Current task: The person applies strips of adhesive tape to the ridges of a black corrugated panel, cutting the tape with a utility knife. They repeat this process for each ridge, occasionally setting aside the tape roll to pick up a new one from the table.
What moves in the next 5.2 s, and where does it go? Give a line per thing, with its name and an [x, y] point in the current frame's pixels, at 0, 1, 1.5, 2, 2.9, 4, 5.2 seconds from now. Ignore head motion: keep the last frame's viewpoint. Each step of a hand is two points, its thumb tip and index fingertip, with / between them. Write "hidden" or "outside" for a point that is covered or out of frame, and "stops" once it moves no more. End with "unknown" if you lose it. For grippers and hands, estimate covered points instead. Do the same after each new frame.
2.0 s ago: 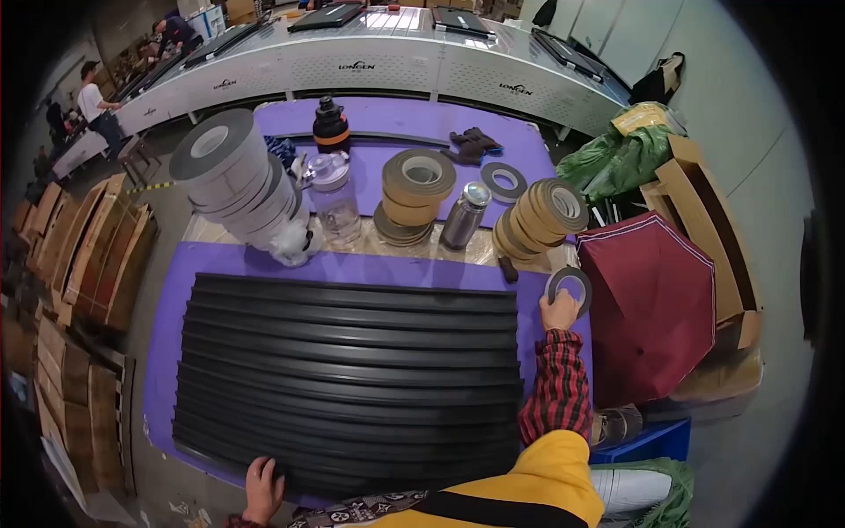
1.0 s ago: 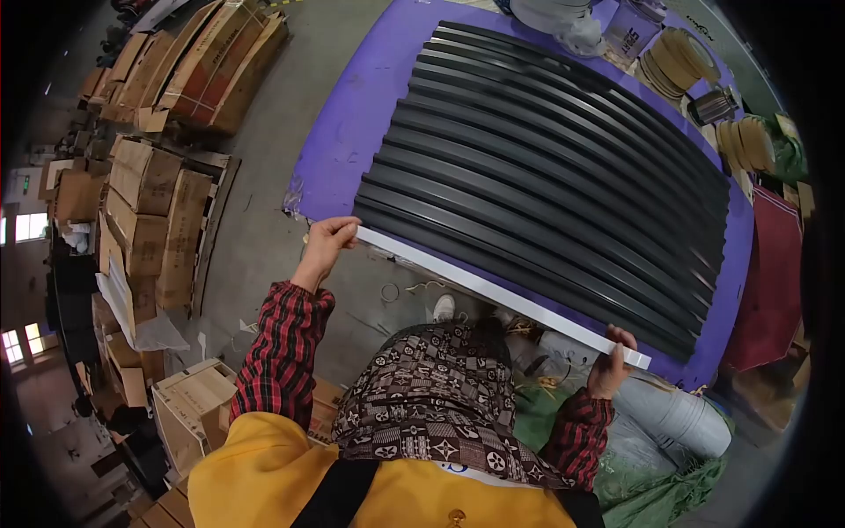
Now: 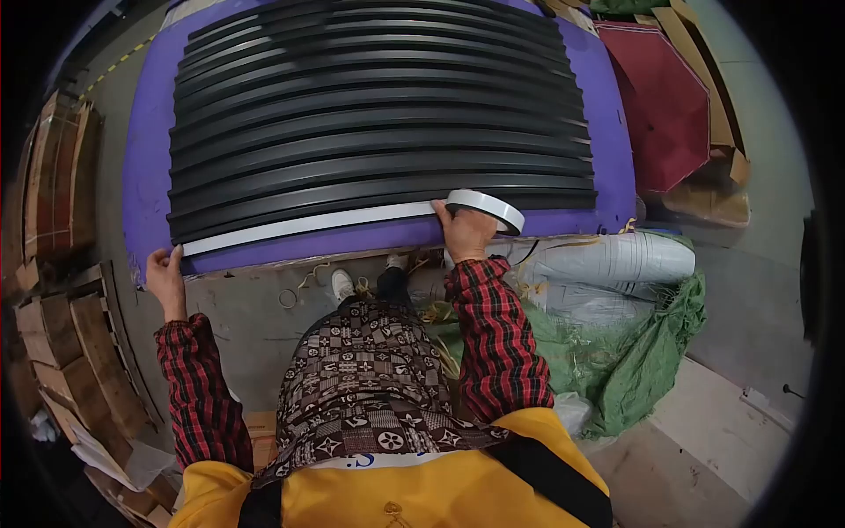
thin roll of white-backed foam tape: [486, 211] [624, 211] [619, 187] [624, 184] [624, 184] [626, 182] [547, 197]
black utility knife: [554, 1] [554, 1] [554, 1] [548, 0] [601, 223] [582, 92] [582, 92]
left hand: [176, 249]/[168, 251] [428, 212]/[460, 197] [436, 219]/[456, 199] [490, 201]/[500, 178] [541, 211]/[561, 195] [544, 208]/[563, 195] [337, 237]/[318, 197]
right hand: [434, 207]/[455, 206] [599, 194]/[605, 201] [597, 194]/[610, 191] outside [601, 222]/[605, 217] [610, 185]/[624, 187] [512, 202]/[526, 158]

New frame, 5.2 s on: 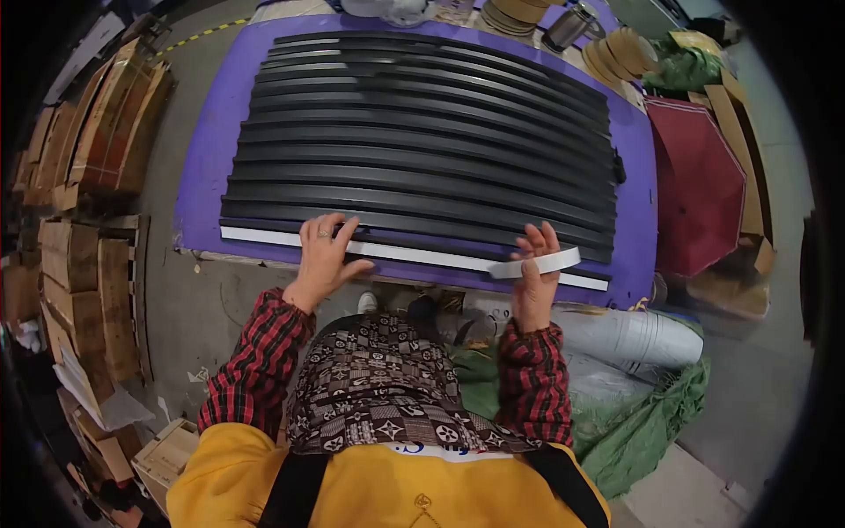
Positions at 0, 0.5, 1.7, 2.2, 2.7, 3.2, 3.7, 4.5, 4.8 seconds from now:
thin roll of white-backed foam tape: [548, 261] [545, 275] [525, 236] [658, 264] [646, 251] [670, 248] [670, 248] [670, 248] [659, 253]
black utility knife: [619, 168] [619, 168] [619, 168] [619, 168] [619, 168] [618, 161] [627, 277] [623, 180] [620, 187]
long black plastic strip: [416, 256] [411, 278] stops
left hand: [365, 258]/[357, 220] [268, 230]/[274, 228] [430, 238]/[427, 228] [477, 254]/[487, 229] [479, 255]/[487, 228] [513, 233]/[519, 221] [591, 261]/[604, 250] stops
right hand: [518, 260]/[541, 224] [579, 273]/[575, 238] [475, 230]/[494, 223] [631, 257]/[632, 260] [613, 250]/[624, 254] [616, 160]/[620, 158] [627, 277]/[634, 273] [620, 187]/[630, 179] [633, 259]/[641, 266]

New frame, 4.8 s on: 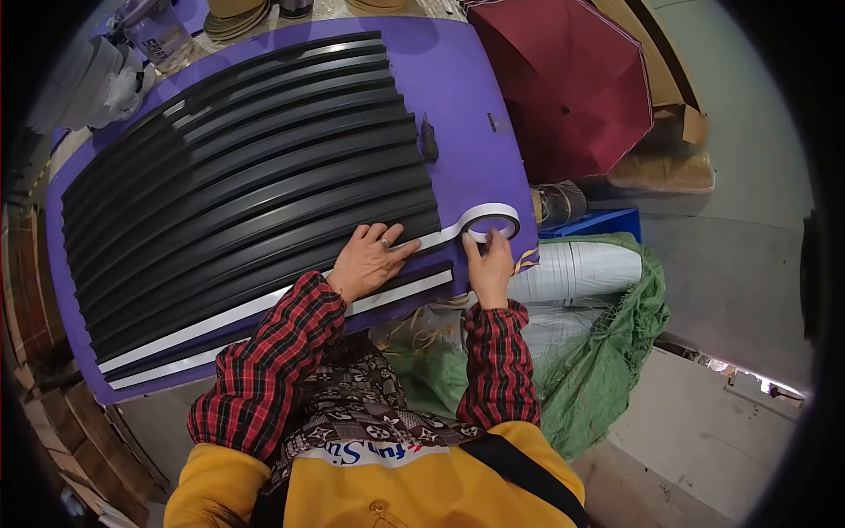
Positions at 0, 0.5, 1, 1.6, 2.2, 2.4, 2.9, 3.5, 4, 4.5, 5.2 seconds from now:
thin roll of white-backed foam tape: [490, 226] [532, 242] [338, 283] [95, 367] [220, 328] [254, 290] [255, 287] [276, 279] [502, 200] [497, 184] [497, 184]
black utility knife: [429, 140] [429, 140] [429, 140] [429, 140] [429, 140] [429, 140] [429, 140] [429, 140] [429, 140] [429, 140] [450, 226]
left hand: [401, 262]/[417, 244] [396, 262]/[409, 246] [313, 266]/[307, 259] [143, 341]/[158, 319] [95, 370]/[96, 365] [94, 350]/[95, 349] [99, 345]/[100, 344] [253, 303]/[247, 281] [255, 300]/[256, 274] [272, 282]/[275, 263] [392, 241]/[405, 223]
right hand: [469, 234]/[489, 233] [537, 222]/[538, 220] [370, 258]/[411, 188] [132, 338]/[138, 274] [240, 297]/[259, 244] [262, 281]/[270, 266] [253, 276]/[266, 266] [291, 267]/[295, 243] [464, 197]/[468, 199] [435, 160]/[454, 156] [449, 231]/[456, 221]

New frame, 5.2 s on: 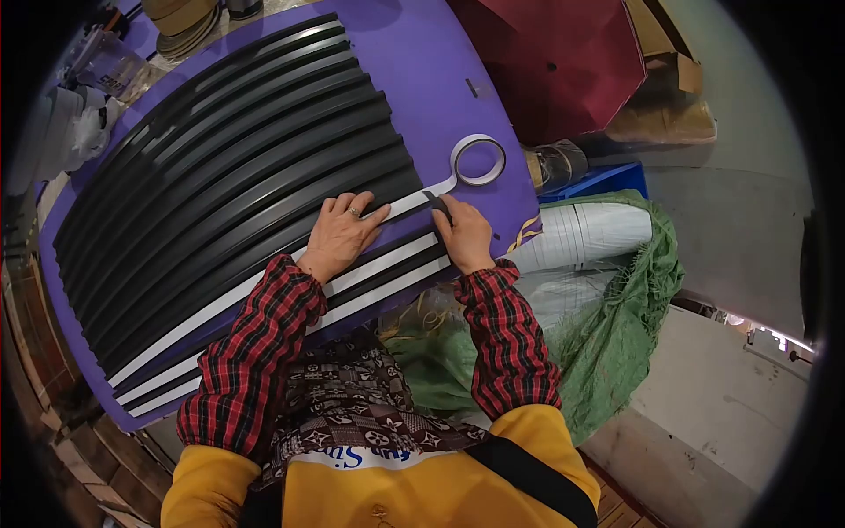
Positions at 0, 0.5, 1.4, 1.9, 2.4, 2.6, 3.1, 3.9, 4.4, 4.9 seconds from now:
thin roll of white-backed foam tape: [478, 161] [478, 161] [379, 205] [133, 311] [155, 320] [156, 327] [117, 479] [154, 393] [171, 364] [154, 325]
black utility knife: [438, 206] [406, 82] [381, 110] stops
long black plastic strip: [264, 277] [264, 277] [256, 283] [251, 308] stops
left hand: [377, 230]/[388, 209] [375, 227]/[386, 207] [206, 287]/[198, 282] [138, 336]/[142, 321] [108, 380]/[108, 370] [145, 359]/[134, 351] [153, 358]/[145, 349] [102, 369]/[103, 368] [124, 415]/[124, 413] [103, 368]/[105, 367]
right hand: [438, 211]/[444, 199] [404, 92]/[415, 78] [384, 189]/[389, 140] [128, 306]/[128, 251] [149, 305]/[149, 255] [146, 316]/[150, 260] unknown

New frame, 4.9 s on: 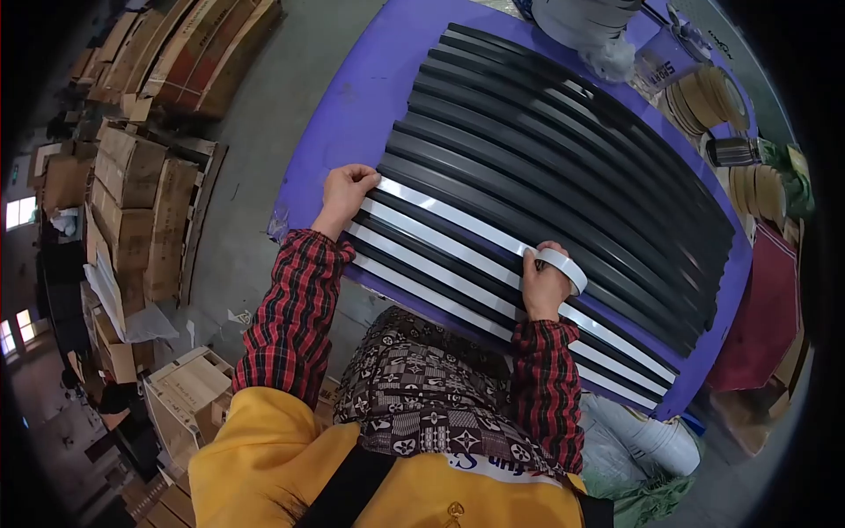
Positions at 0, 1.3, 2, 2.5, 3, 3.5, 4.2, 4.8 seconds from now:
thin roll of white-backed foam tape: [561, 271] [552, 273] [549, 265] [560, 265] [560, 265] [558, 261] outside hidden
black utility knife: [712, 317] [712, 317] [709, 305] [651, 361] [527, 261] [579, 277] outside [711, 382]
left hand: [375, 178]/[374, 179] [379, 179]/[372, 171] [521, 278]/[526, 261] [525, 282]/[529, 258] [507, 263]/[520, 245] [507, 264]/[520, 248] [518, 263]/[532, 245] [642, 289]/[638, 280]
right hand: [529, 254]/[540, 250] [526, 253]/[543, 243] [715, 306]/[720, 311] [672, 347]/[671, 344] [521, 263]/[537, 270] [570, 273]/[592, 265] outside [708, 379]/[719, 379]

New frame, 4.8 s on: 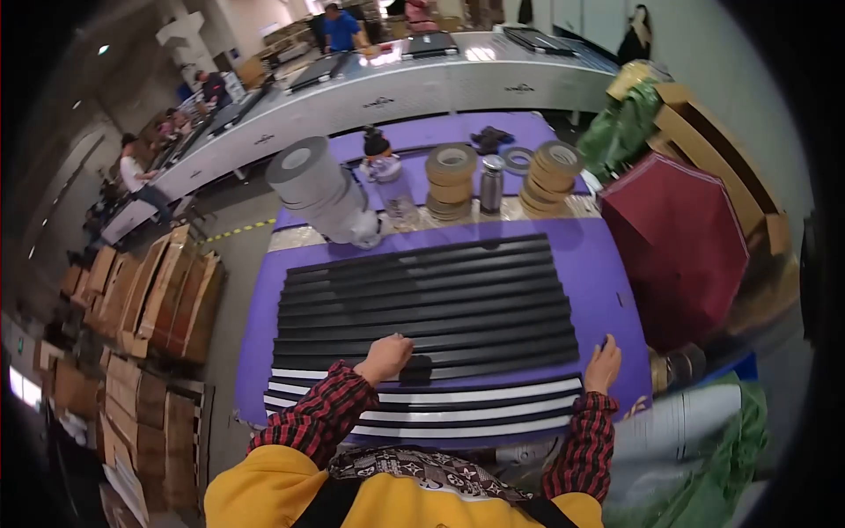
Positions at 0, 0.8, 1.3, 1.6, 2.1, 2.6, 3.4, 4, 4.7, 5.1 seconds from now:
black utility knife: [603, 347] [591, 327] stops
thick roll of white-backed foam tape: [298, 161] [307, 157] [380, 298] [425, 323] [449, 326] [499, 355] [597, 341] [593, 338] [584, 335] [652, 314]
left hand: [407, 350]/[404, 347] [296, 168]/[294, 160] [355, 332]/[353, 310] [353, 335]/[358, 328] [404, 327]/[397, 308] [456, 385]/[459, 381] [355, 372]/[354, 374] [353, 372]/[351, 374] [533, 370]/[540, 360] [549, 366]/[563, 348]
right hand: [597, 349]/[610, 336] [484, 328]/[485, 322] [403, 289]/[372, 277] [375, 363]/[409, 326] [443, 377]/[454, 340] [506, 386]/[505, 355] [564, 349]/[591, 337] [553, 353]/[578, 338] [553, 345]/[576, 332] [621, 313]/[645, 310]

